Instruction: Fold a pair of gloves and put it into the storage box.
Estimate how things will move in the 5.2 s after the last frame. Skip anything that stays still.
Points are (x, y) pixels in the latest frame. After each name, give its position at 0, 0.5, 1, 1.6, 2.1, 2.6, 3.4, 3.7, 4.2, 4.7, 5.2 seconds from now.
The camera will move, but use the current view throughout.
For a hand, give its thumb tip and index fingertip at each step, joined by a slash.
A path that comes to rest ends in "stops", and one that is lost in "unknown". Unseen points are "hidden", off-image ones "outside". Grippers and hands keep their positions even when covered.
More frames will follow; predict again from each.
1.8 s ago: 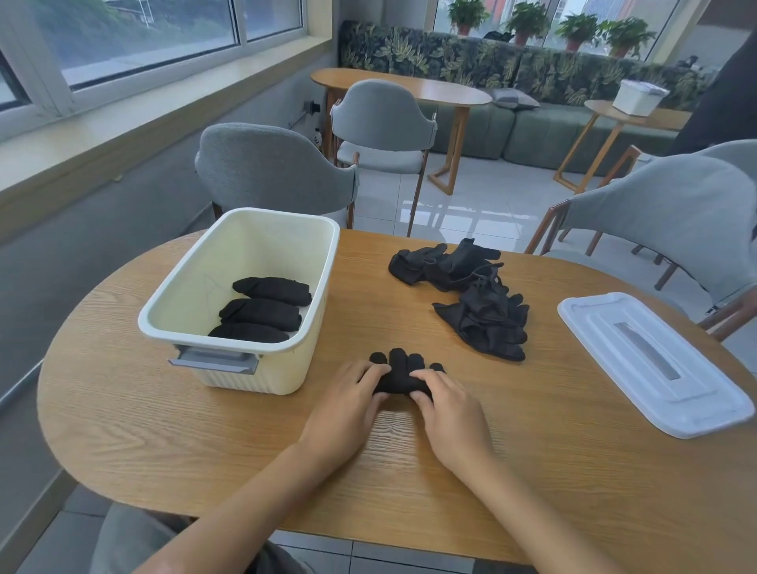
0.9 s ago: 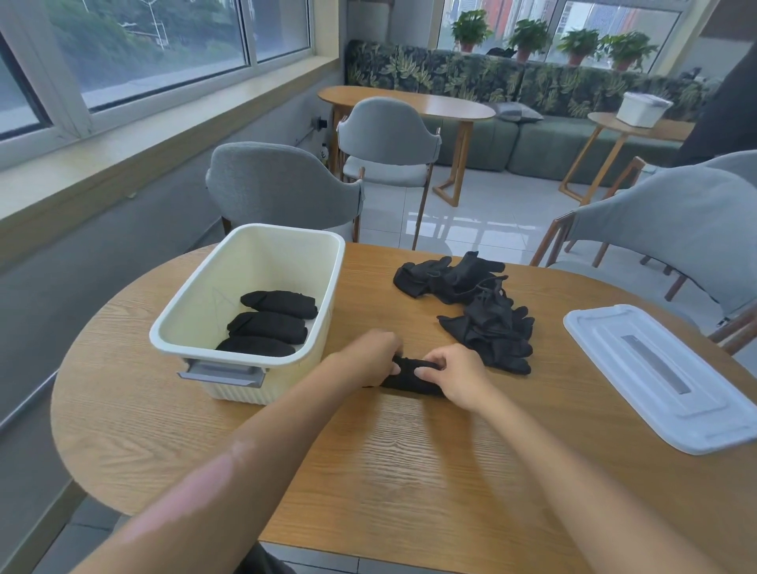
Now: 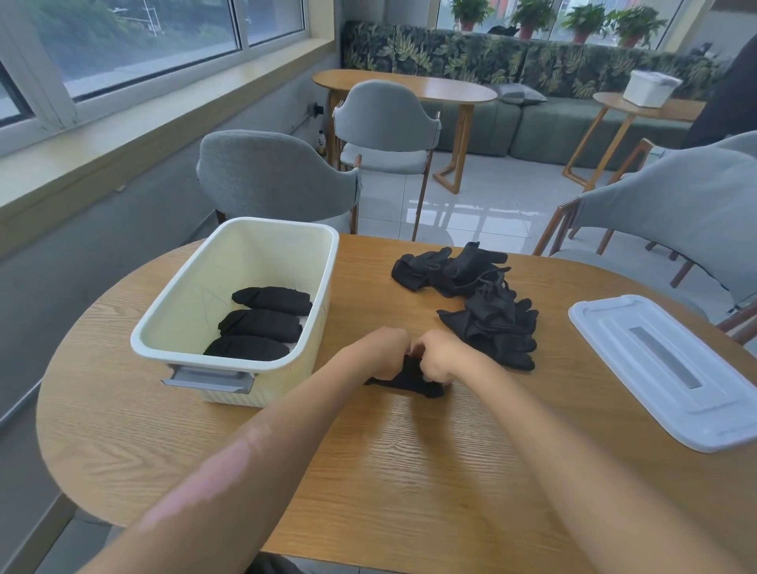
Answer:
rolled pair of black gloves: (409, 376) (415, 383) (375, 313) (255, 283) (244, 304) (244, 365) (243, 364) (245, 349) stops
left hand: (392, 368)/(400, 355) (398, 364)/(404, 361) (362, 290)/(372, 285) (243, 265)/(252, 261) (236, 295)/(245, 285) (239, 360)/(251, 352) (232, 365)/(236, 355) (239, 341)/(231, 337) (331, 272)/(318, 268) (425, 350)/(409, 344) (388, 376)/(377, 345)
right hand: (431, 376)/(411, 360) (436, 380)/(413, 367) (391, 311)/(370, 289) (277, 279)/(260, 264) (269, 297)/(257, 295) (262, 364)/(261, 354) (259, 378)/(269, 368) (271, 333)/(275, 328) (347, 247)/(340, 245) (449, 335)/(444, 335) (495, 345)/(487, 329)

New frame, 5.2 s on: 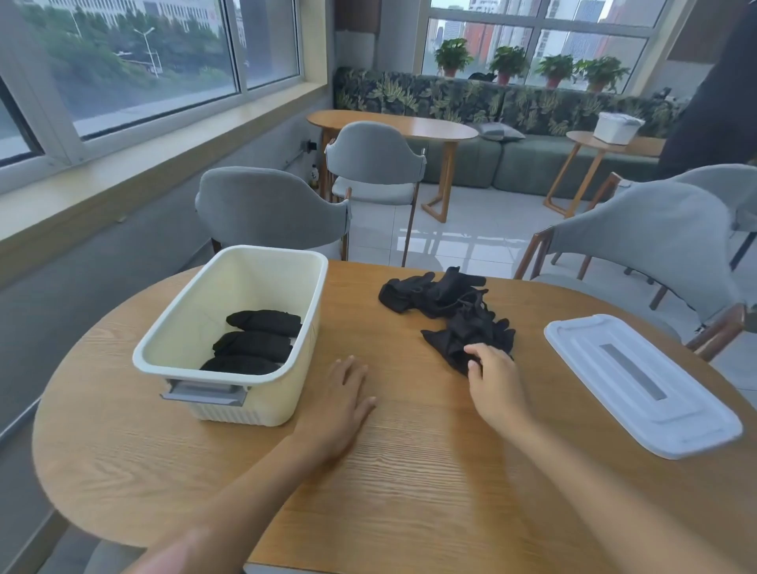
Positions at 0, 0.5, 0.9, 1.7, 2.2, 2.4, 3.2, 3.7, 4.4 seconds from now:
black knit glove: (478, 328) (472, 319) (473, 319) (494, 305) (417, 313) (382, 391) stops
black knit glove: hidden hidden hidden hidden hidden (472, 343) (472, 343) (477, 342) (483, 268)
left hand: (374, 392)/(364, 364) (374, 389)/(365, 359) (374, 389)/(365, 359) (374, 390)/(365, 360) (355, 384)/(351, 367) (346, 380)/(352, 377) (371, 409)/(387, 376) (379, 409)/(387, 377) (372, 402)/(373, 384)
right hand: (474, 361)/(466, 346) (478, 325)/(478, 315) (493, 326)/(487, 316) (509, 276)/(517, 285) (427, 338)/(438, 339) (418, 399)/(417, 403) (432, 356)/(432, 335) (460, 339)/(467, 336) (506, 241)/(497, 233)

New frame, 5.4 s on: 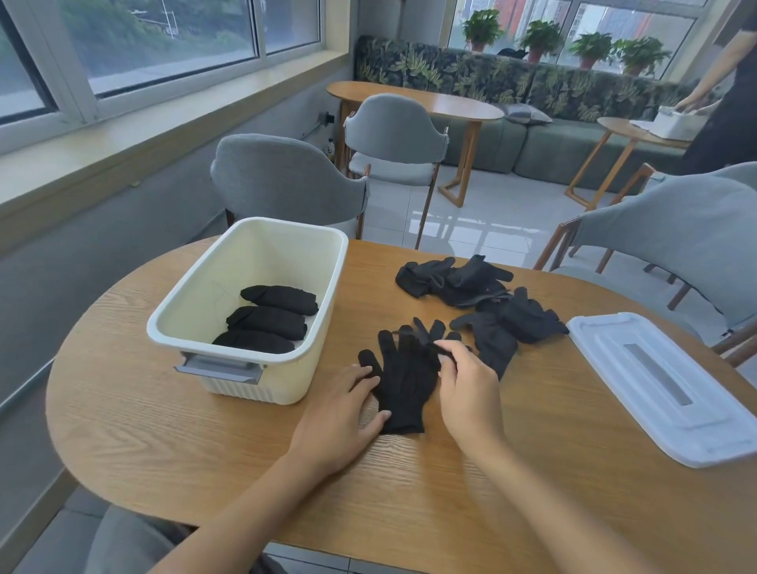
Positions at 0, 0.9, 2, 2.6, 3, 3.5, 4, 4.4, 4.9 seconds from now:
black knit glove: (414, 365) (407, 371) stops
left hand: (388, 407)/(378, 372) (387, 411)/(372, 363) (388, 410)/(369, 366) (371, 405)/(368, 368) (380, 397)/(368, 369) (392, 413)/(392, 380) (391, 411)/(392, 374) (391, 411)/(390, 376) (400, 426)/(397, 392)
right hand: (448, 354)/(439, 337) (401, 428)/(395, 401) (406, 421)/(398, 397) (404, 430)/(397, 405) (397, 431)/(392, 405) (390, 365)/(391, 340) (392, 356)/(400, 328) (418, 402)/(412, 389) (423, 433)/(411, 404)

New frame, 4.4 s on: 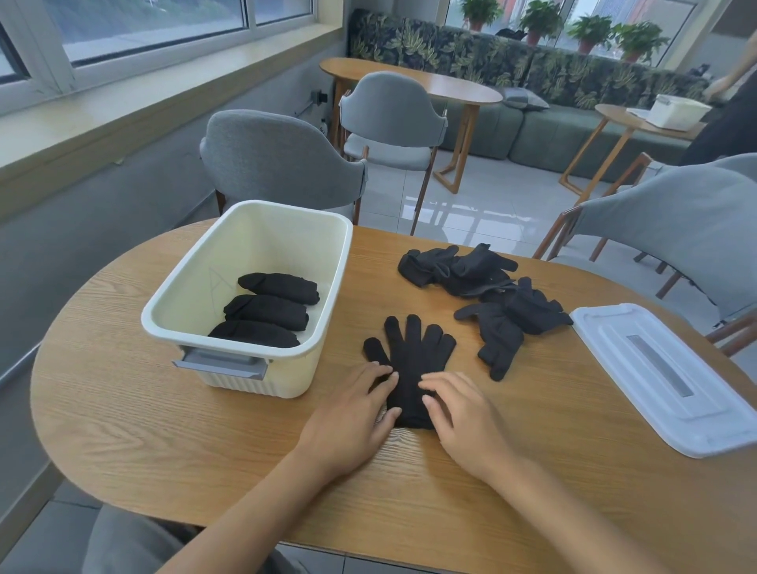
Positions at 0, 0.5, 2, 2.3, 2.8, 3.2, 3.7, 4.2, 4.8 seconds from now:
black knit glove: (409, 376) (409, 370) (408, 359) (408, 357) (407, 368) (406, 365) (404, 364) (403, 361) (407, 369)
black knit glove: (410, 369) (410, 365) (410, 355) (410, 354) (408, 365) (406, 362) (406, 361) (405, 359) (408, 366)
left hand: (399, 404)/(397, 368) (409, 420)/(404, 385) (402, 400)/(403, 365) (401, 390)/(400, 362) (400, 386)/(397, 377) (397, 364)/(393, 350) (397, 388)/(397, 357) (397, 381)/(398, 349) (398, 380)/(397, 362)
right hand: (427, 395)/(419, 381) (430, 426)/(418, 396) (423, 410)/(416, 375) (421, 395)/(419, 372) (421, 388)/(423, 378) (420, 360)/(421, 361) (424, 394)/(416, 362) (424, 397)/(414, 360) (422, 382)/(417, 367)

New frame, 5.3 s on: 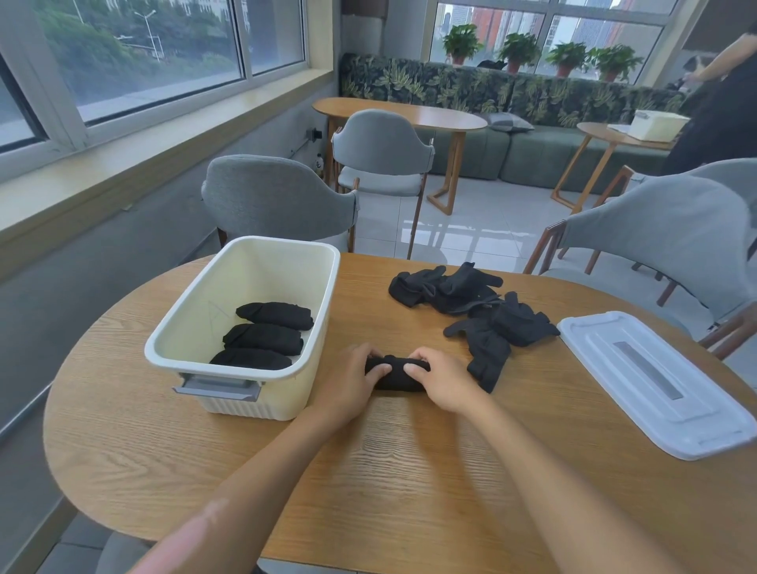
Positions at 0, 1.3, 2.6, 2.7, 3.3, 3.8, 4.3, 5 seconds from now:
black knit glove: (397, 374) (397, 379) (293, 310) (278, 312) (256, 345) (254, 356) (248, 361) (247, 364)
black knit glove: (397, 373) (397, 378) (293, 308) (279, 310) (256, 343) (254, 354) (248, 360) (247, 362)
left hand: (389, 365)/(385, 363) (388, 372)/(385, 362) (280, 299)/(280, 290) (266, 303)/(264, 294) (250, 330)/(255, 320) (247, 352)/(253, 334) (242, 343)/(246, 341) (238, 357)/(241, 351)
right hand: (406, 363)/(405, 366) (410, 372)/(396, 360) (301, 297)/(289, 286) (286, 299)/(275, 288) (275, 329)/(272, 326) (268, 347)/(271, 344) (257, 375)/(265, 349) (275, 363)/(273, 366)

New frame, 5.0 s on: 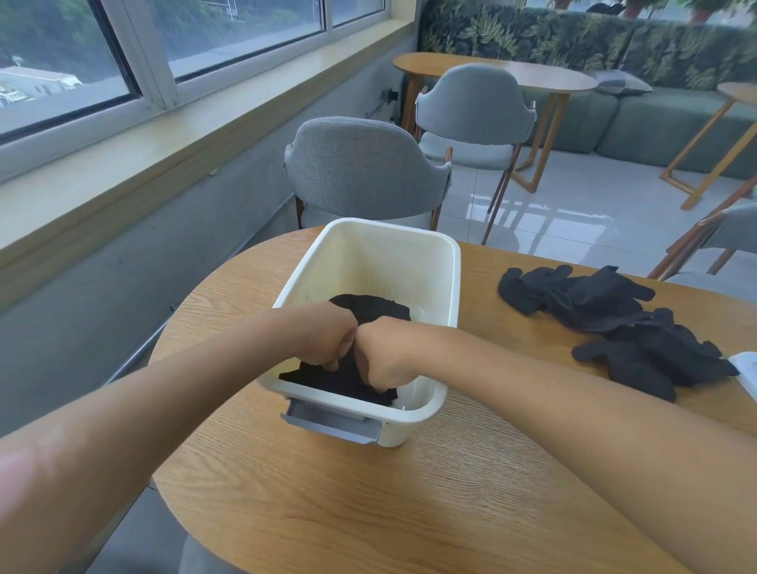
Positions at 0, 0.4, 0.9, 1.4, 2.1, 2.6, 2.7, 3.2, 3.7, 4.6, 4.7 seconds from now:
black knit glove: (347, 372) (345, 373) (361, 362) stops
black knit glove: (347, 369) (345, 372) (360, 360) stops
black knit glove: (632, 362) (632, 362) (632, 362) (632, 362) (632, 362) (632, 362) (632, 362) (632, 362) (633, 385) (572, 431) (566, 429)
left hand: (337, 362)/(339, 354) (321, 389)/(343, 359) (319, 364)/(334, 336) (319, 359)/(310, 359) (546, 352)/(538, 326) (532, 404)/(523, 381) (517, 408)/(510, 378) (510, 413)/(497, 371) stops
right hand: (382, 376)/(377, 379) (370, 394)/(377, 390) (364, 343)/(384, 334) (435, 326)/(448, 325) (599, 383)/(610, 384) (644, 431)/(639, 430) (654, 426)/(645, 417) (660, 373)/(658, 356) (659, 390)/(656, 383) (605, 406)/(598, 398) (578, 411)/(581, 393)

